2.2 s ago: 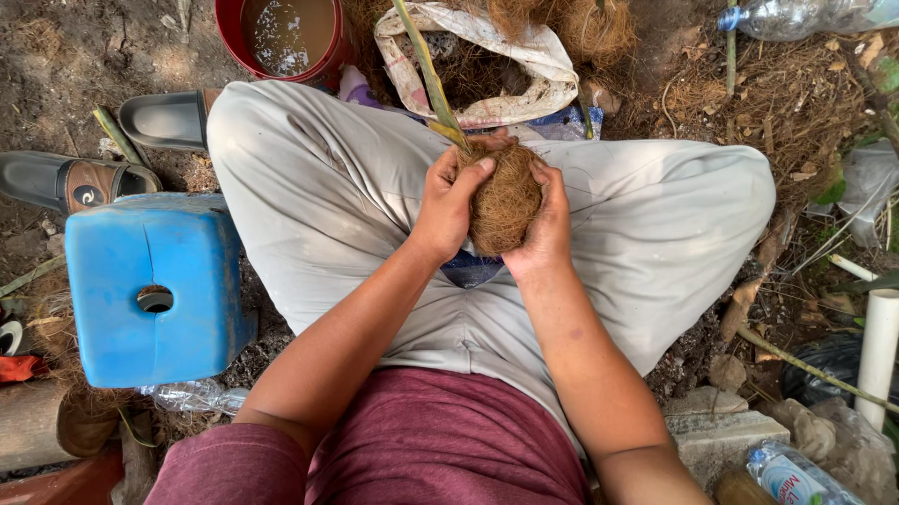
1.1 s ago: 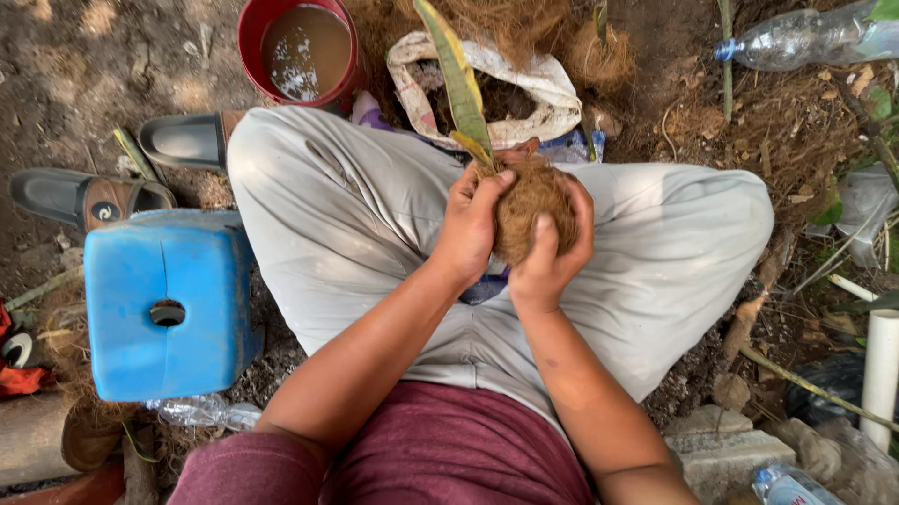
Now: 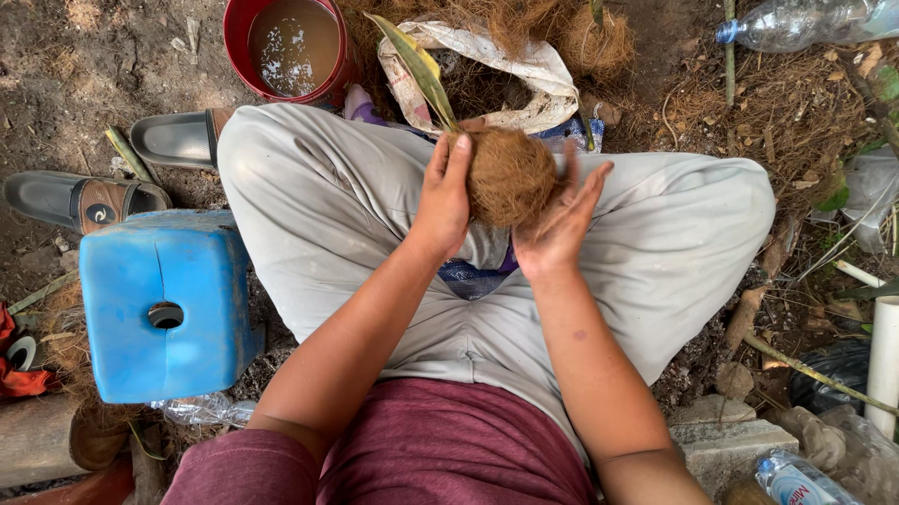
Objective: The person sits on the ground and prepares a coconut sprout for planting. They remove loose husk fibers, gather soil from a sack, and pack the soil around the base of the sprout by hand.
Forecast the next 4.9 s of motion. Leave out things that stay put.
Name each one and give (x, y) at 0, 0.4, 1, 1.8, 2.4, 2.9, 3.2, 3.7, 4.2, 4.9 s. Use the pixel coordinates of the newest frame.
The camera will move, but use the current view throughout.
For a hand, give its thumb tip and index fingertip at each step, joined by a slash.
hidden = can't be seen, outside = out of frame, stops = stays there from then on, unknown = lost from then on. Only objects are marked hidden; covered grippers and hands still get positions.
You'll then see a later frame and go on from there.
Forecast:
coconut fiber ball with green sprout: (508, 177) (504, 192) (508, 188) (525, 199) (524, 203) (487, 188) (510, 190) (534, 201) (505, 184) (518, 188)
left hand: (460, 138)/(473, 124) (480, 149)/(504, 143) (505, 165)/(500, 148) (516, 169)/(512, 147) (500, 171)/(514, 148) (441, 146)/(462, 134) (471, 144)/(499, 128) (508, 165)/(519, 151) (458, 144)/(472, 136) (475, 150)/(493, 135)
right hand: (615, 168)/(563, 129) (493, 217)/(522, 174) (557, 176)/(538, 144) (563, 180)/(532, 155) (564, 178)/(534, 154) (584, 178)/(543, 146) (489, 247)/(534, 180) (578, 187)/(538, 158) (572, 177)/(534, 150) (533, 192)/(537, 173)

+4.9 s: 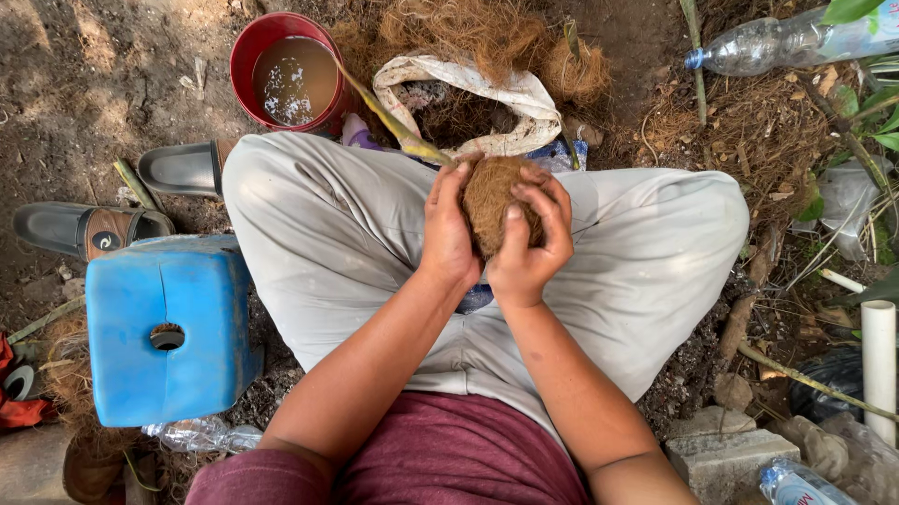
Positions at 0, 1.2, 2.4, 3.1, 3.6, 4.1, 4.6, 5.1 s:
coconut fiber ball with green sprout: (500, 203) (390, 89) (396, 78) (401, 85) (406, 90) (406, 88) (402, 100) (451, 144)
loose bunch of brown coconut fibers: (475, 32) (443, 1) (376, 15) stops
thin piece of twine: hidden hidden hidden outside outside (479, 12) outside (495, 123)
left hand: (459, 169)/(476, 155) (342, 54)/(352, 53) (352, 45)/(362, 40) (362, 52)/(367, 47) (368, 55)/(372, 50) (369, 52)/(375, 54) (361, 60)/(370, 60) (421, 98)/(432, 102)
right hand: (514, 206)/(517, 189) (473, 32)/(531, 14) outside (482, 5)/outside (494, 28)/outside (498, 25)/outside outside (511, 129)/(511, 108)

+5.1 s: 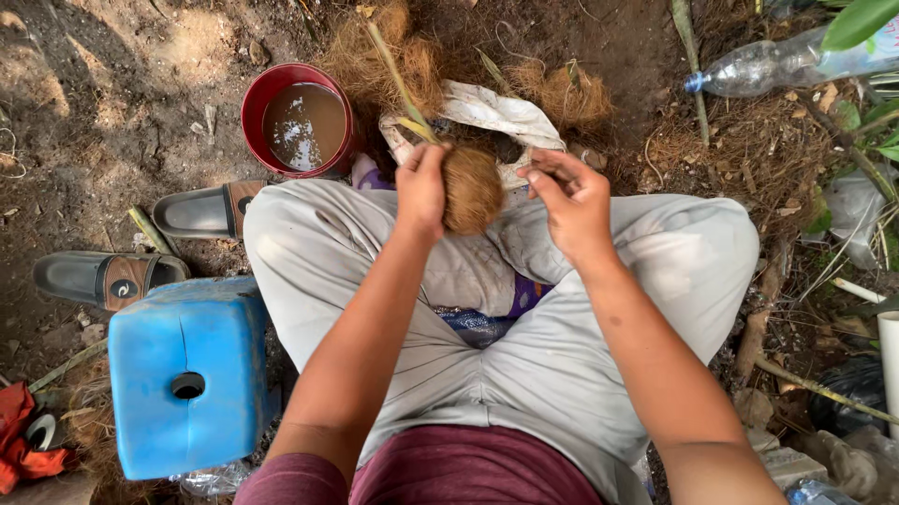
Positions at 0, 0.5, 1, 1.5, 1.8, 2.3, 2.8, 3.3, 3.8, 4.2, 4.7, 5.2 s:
coconut fiber ball with green sprout: (469, 188) (494, 234) (494, 237) (493, 237) (497, 237) (495, 235) (484, 214) (504, 185) (474, 155) (482, 183) (497, 214) (509, 200)
thin piece of twine: (514, 168) (501, 193) (501, 195) (497, 199) (498, 199) (497, 197) (507, 185) (462, 170) (441, 146) (477, 214) (489, 190) (484, 176)
left hand: (438, 145)/(449, 148) (490, 197)/(490, 191) (477, 195)/(490, 185) (483, 194)/(491, 187) (485, 195)/(483, 181) (481, 192)/(475, 188) (445, 173)/(471, 171) (450, 176)/(481, 164) (434, 159)/(416, 138) (473, 194)/(452, 172) (484, 199)/(468, 179) (477, 192)/(469, 173)
right hand: (532, 176)/(530, 155) (516, 197)/(515, 190) (511, 205)/(514, 199) (507, 206)/(508, 200) (508, 202)/(508, 196) (506, 203)/(507, 197) (524, 198)/(521, 178) (551, 183)/(545, 170) (497, 224)/(492, 211) (489, 233)/(491, 225) (501, 194)/(499, 183) (506, 173)/(505, 159)

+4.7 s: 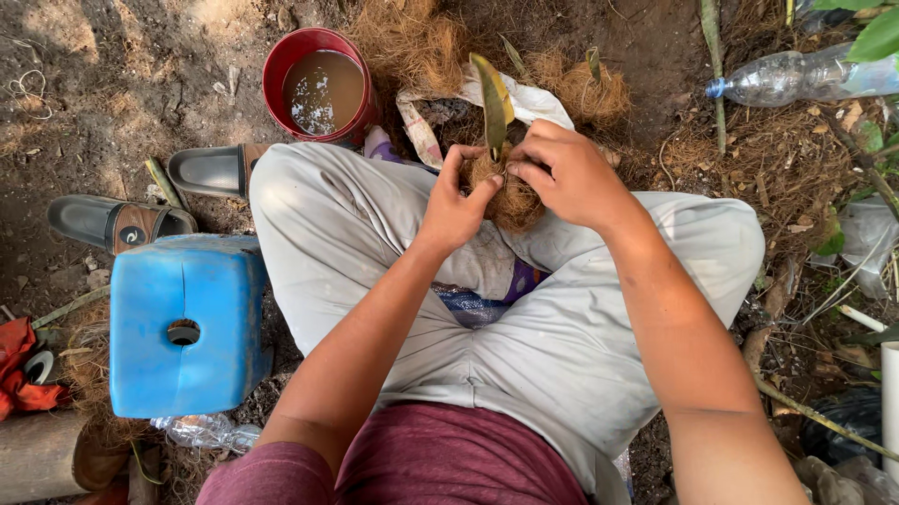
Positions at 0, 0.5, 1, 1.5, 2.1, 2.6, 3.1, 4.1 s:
coconut fiber ball with green sprout: (508, 192) (522, 179) (486, 141) (491, 176) (511, 209) (490, 130) (491, 145) (492, 154)
thin piece of twine: (503, 167) (500, 155) (494, 189) (503, 176) (513, 172) (461, 121) (458, 135) (464, 141)
left hand: (497, 177)/(483, 157) (491, 168)/(485, 148) (471, 134)/(451, 111) (495, 182)/(480, 149) (488, 187)/(488, 169) (449, 123)/(442, 111) (451, 143)/(438, 125) (460, 153)/(456, 124)
right hand: (514, 170)/(514, 158) (522, 156)/(522, 143) (510, 205)/(506, 192) (515, 196)/(511, 182) (541, 152)/(536, 141) (503, 186)/(501, 181) (510, 183)/(507, 171) (530, 164)/(530, 167)

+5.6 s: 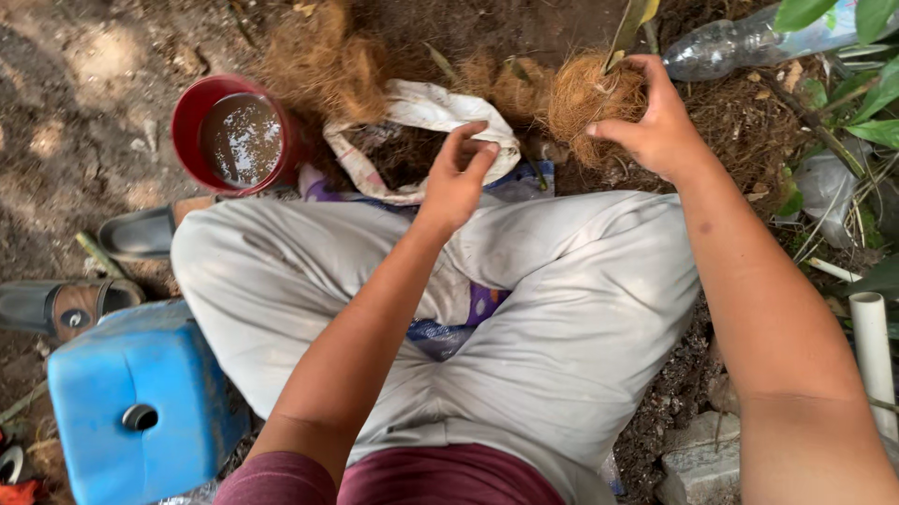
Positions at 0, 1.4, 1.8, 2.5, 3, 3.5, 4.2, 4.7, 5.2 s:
coconut fiber ball with green sprout: (596, 105) (568, 109) (573, 120) stops
left hand: (493, 147)/(484, 122) (552, 140)/(549, 121) (496, 155)/(500, 140) (365, 178)/(359, 160) (369, 179)/(365, 161) (382, 186)/(379, 167) (395, 207)/(413, 190) (388, 189)/(373, 163) (389, 169)/(364, 159)
right hand: (592, 132)/(617, 70) (578, 128)/(590, 60) (596, 134)/(619, 54) (483, 160)/(481, 137) (400, 187)/(402, 144) (423, 132)/(420, 128) (410, 152)/(415, 133) (421, 175)/(428, 156) (425, 176)/(410, 151)

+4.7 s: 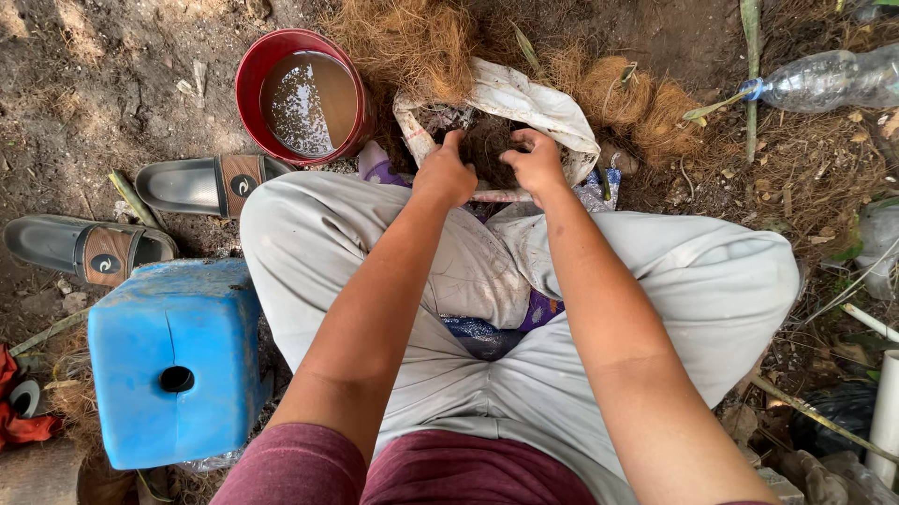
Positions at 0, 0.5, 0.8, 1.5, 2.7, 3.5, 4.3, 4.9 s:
left hand: (471, 166)/(458, 134) (478, 146)/(447, 127) (473, 146)/(458, 139) (474, 174)/(465, 157) (473, 173)/(449, 170) (472, 176)/(460, 150) (475, 167)/(484, 131) (483, 180)/(481, 142)
right hand: (503, 156)/(513, 134) (510, 158)/(500, 128) (517, 145)/(511, 131) (511, 143)/(503, 119) (485, 152)/(479, 130) (504, 129)/(501, 122) (548, 103)/(552, 87) (533, 143)/(515, 116)

